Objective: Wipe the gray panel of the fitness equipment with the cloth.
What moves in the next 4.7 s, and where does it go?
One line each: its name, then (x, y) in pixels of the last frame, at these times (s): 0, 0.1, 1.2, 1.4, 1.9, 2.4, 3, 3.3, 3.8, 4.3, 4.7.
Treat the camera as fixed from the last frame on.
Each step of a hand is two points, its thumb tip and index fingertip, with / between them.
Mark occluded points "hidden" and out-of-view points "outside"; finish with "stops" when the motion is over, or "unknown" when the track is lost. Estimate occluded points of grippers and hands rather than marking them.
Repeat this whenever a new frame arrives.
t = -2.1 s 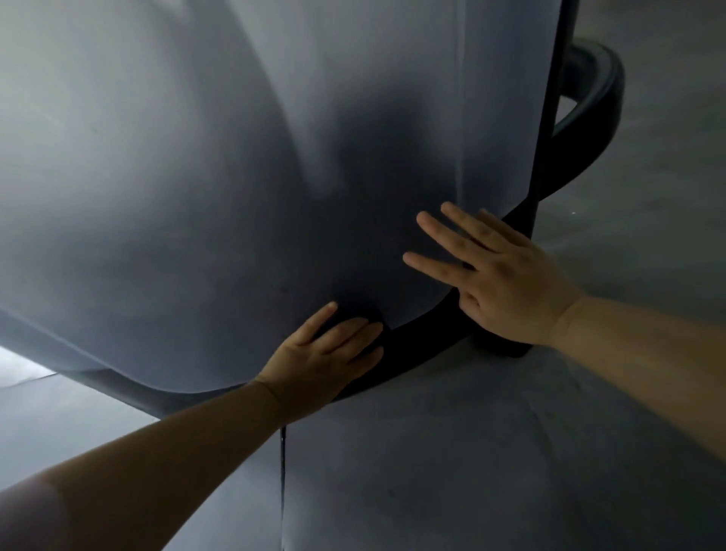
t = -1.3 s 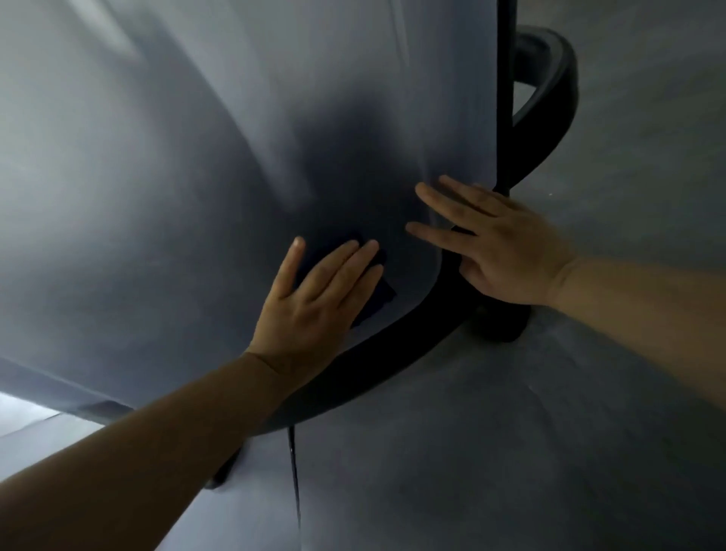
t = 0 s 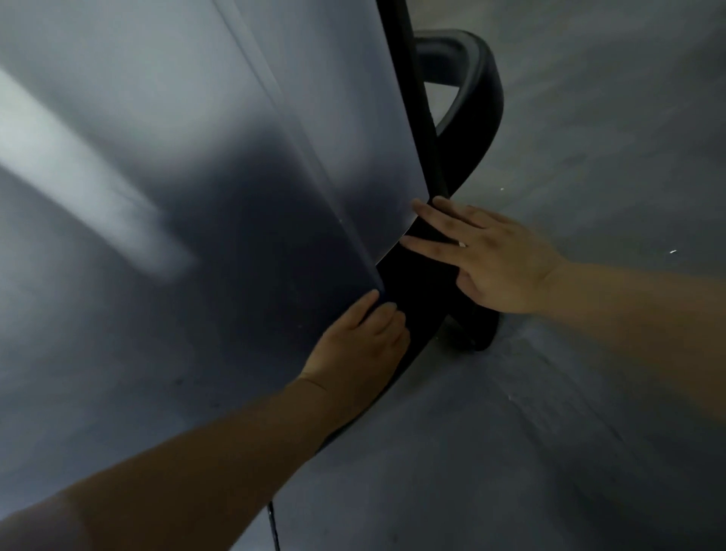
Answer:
dark blue cloth: (383, 300) (373, 278) (398, 252) (436, 258) (424, 278) (421, 290) (426, 193) (450, 308) (444, 330) (444, 333) (435, 332)
left hand: (367, 362)/(389, 329) (368, 335)/(396, 296) (346, 240)/(357, 231) (327, 252)/(357, 222) (356, 237)/(361, 192) (356, 240)/(361, 200) (374, 254)/(386, 209) (363, 256)/(374, 215) (369, 265)/(382, 224) (370, 267)/(381, 230) (365, 271)/(375, 239)
right hand: (463, 270)/(409, 231) (462, 273)/(405, 234) (383, 251)/(400, 217) (424, 270)/(435, 229) (411, 298)/(415, 267) (406, 312)/(410, 288) (406, 231)/(415, 188) (444, 323)/(439, 279) (438, 323)/(448, 284) (437, 335)/(447, 289) (427, 339)/(443, 293)

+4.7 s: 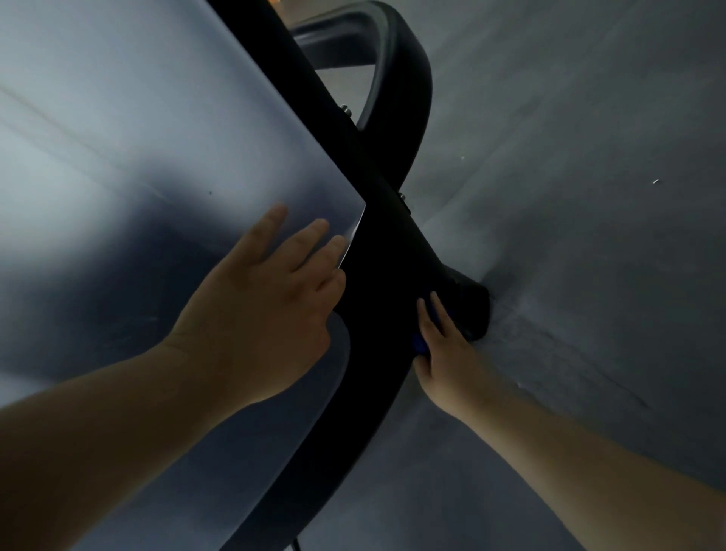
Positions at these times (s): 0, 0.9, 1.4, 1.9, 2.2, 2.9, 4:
dark blue cloth: (421, 340) (374, 363) (381, 388) (415, 355) (310, 378) (341, 406) (352, 427)
left hand: (311, 311)/(317, 268) (281, 377)/(290, 332) (284, 377)/(290, 334) (268, 409)/(281, 357) (199, 472)/(225, 394) (199, 504)/(196, 437) (252, 487)/(204, 447)
right hand: (415, 350)/(420, 295) (382, 372)/(368, 353) (390, 398)/(372, 390) (422, 370)/(407, 352) (305, 392)/(293, 360) (353, 421)/(328, 404) (342, 437)/(340, 414)

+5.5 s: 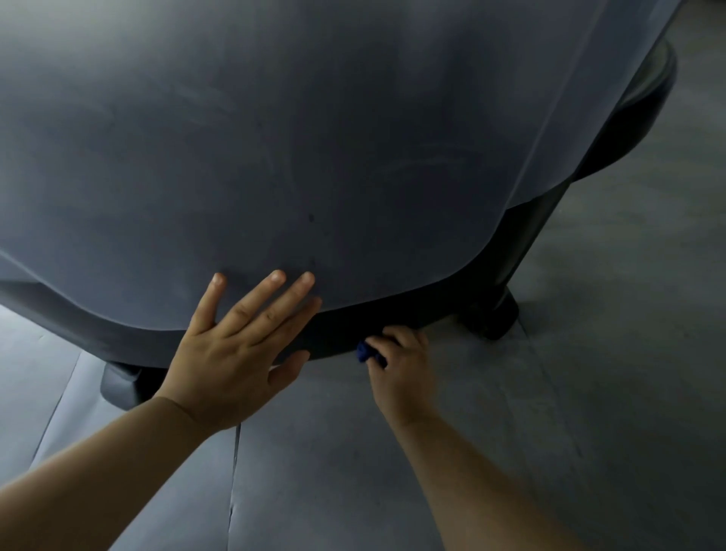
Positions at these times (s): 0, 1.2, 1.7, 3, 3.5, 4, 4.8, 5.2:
dark blue cloth: (371, 351) (318, 281) (313, 337) (279, 351) (268, 340) (272, 374) (201, 320) (208, 383)
left hand: (302, 338)/(310, 284) (227, 360)/(235, 291) (228, 350)/(234, 285) (200, 351)/(227, 298) (184, 367)/(204, 305) (164, 367)/(188, 313) (94, 391)/(82, 302) (157, 442)/(146, 353)
right hand: (370, 366)/(367, 348) (314, 282)/(323, 261) (308, 336)/(317, 316) (290, 357)/(283, 333) (268, 349)/(269, 324) (273, 378)/(271, 358) (209, 323)/(204, 301) (212, 364)/(209, 348)

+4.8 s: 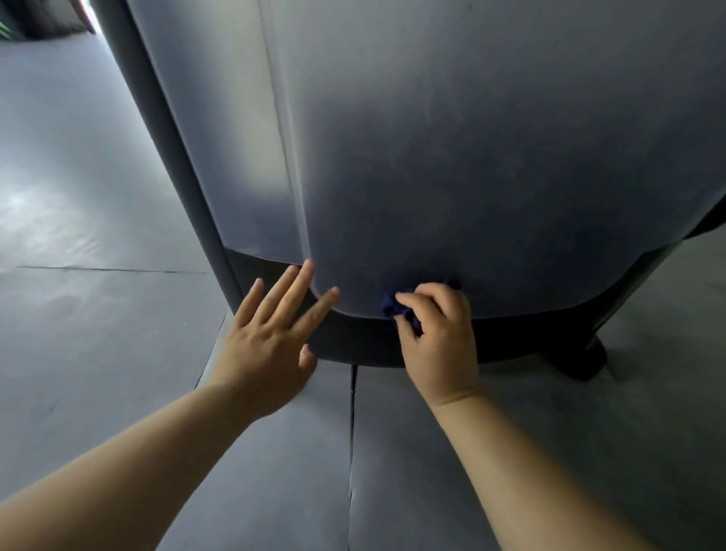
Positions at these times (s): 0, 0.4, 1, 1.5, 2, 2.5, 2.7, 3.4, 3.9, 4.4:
dark blue cloth: (402, 309) (400, 358) (389, 294) (398, 350) (405, 374) (421, 362) (387, 375) (370, 299) (371, 309) (362, 332)
left hand: (309, 353)/(329, 283) (366, 397)/(374, 325) (397, 318)/(408, 302) (396, 345)/(406, 336) (394, 382)/(407, 371) (413, 371)/(424, 368) (372, 390)/(384, 386) (354, 315)/(369, 293) (375, 344)/(378, 318) (379, 355)/(370, 329)
right hand: (406, 312)/(408, 295) (402, 345)/(404, 331) (462, 343)/(457, 285) (453, 344)/(454, 288) (457, 351)/(450, 296) (456, 347)/(450, 297) (459, 335)/(435, 298) (410, 237)/(354, 212) (408, 250)/(365, 224) (375, 262)/(346, 240)

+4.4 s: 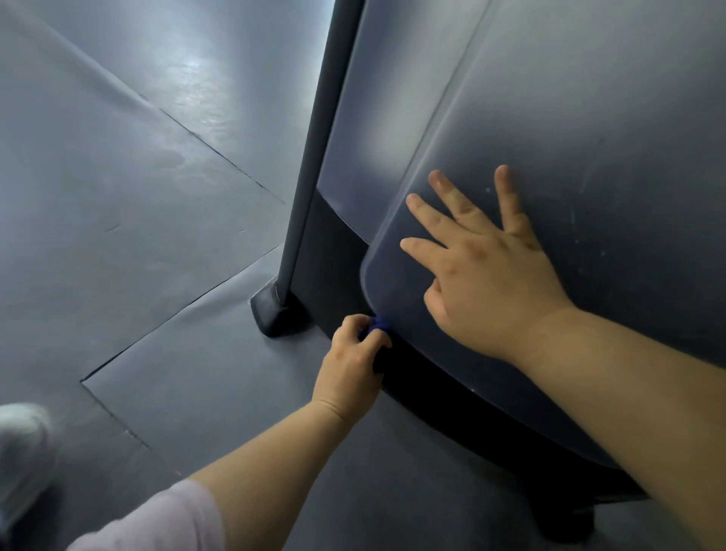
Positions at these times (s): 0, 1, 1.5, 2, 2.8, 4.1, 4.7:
dark blue cloth: (378, 337) (371, 260) (368, 252) (358, 242) (332, 246) (305, 253) (306, 306)
left hand: (378, 368)/(386, 340) (378, 283)/(375, 256) (374, 271)/(372, 243) (356, 262)/(351, 222) (336, 283)/(330, 226) (309, 295)/(309, 258) (303, 335)/(309, 311)
right hand: (436, 284)/(423, 247) (426, 204)/(416, 185) (424, 210)/(415, 195) (409, 193)/(399, 166) (373, 161)/(381, 149) (347, 184)/(367, 188) (369, 229)/(373, 219)

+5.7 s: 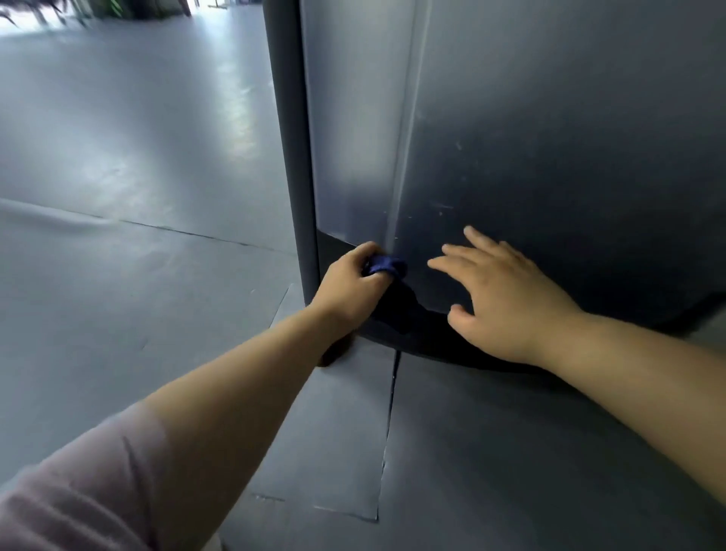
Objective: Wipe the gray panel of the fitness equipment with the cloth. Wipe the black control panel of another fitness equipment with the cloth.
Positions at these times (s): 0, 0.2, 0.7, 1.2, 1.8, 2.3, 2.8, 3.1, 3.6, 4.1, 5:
dark blue cloth: (389, 286) (398, 231) (319, 174) (157, 150) hidden hidden hidden outside outside outside hidden
left hand: (384, 273)/(394, 265) (389, 185)/(417, 199) (278, 152)/(310, 150) (119, 120)/(139, 116) unknown
right hand: (449, 299)/(423, 252) (471, 264)/(475, 199) (374, 177)/(357, 194) (170, 112)/(175, 121) unknown

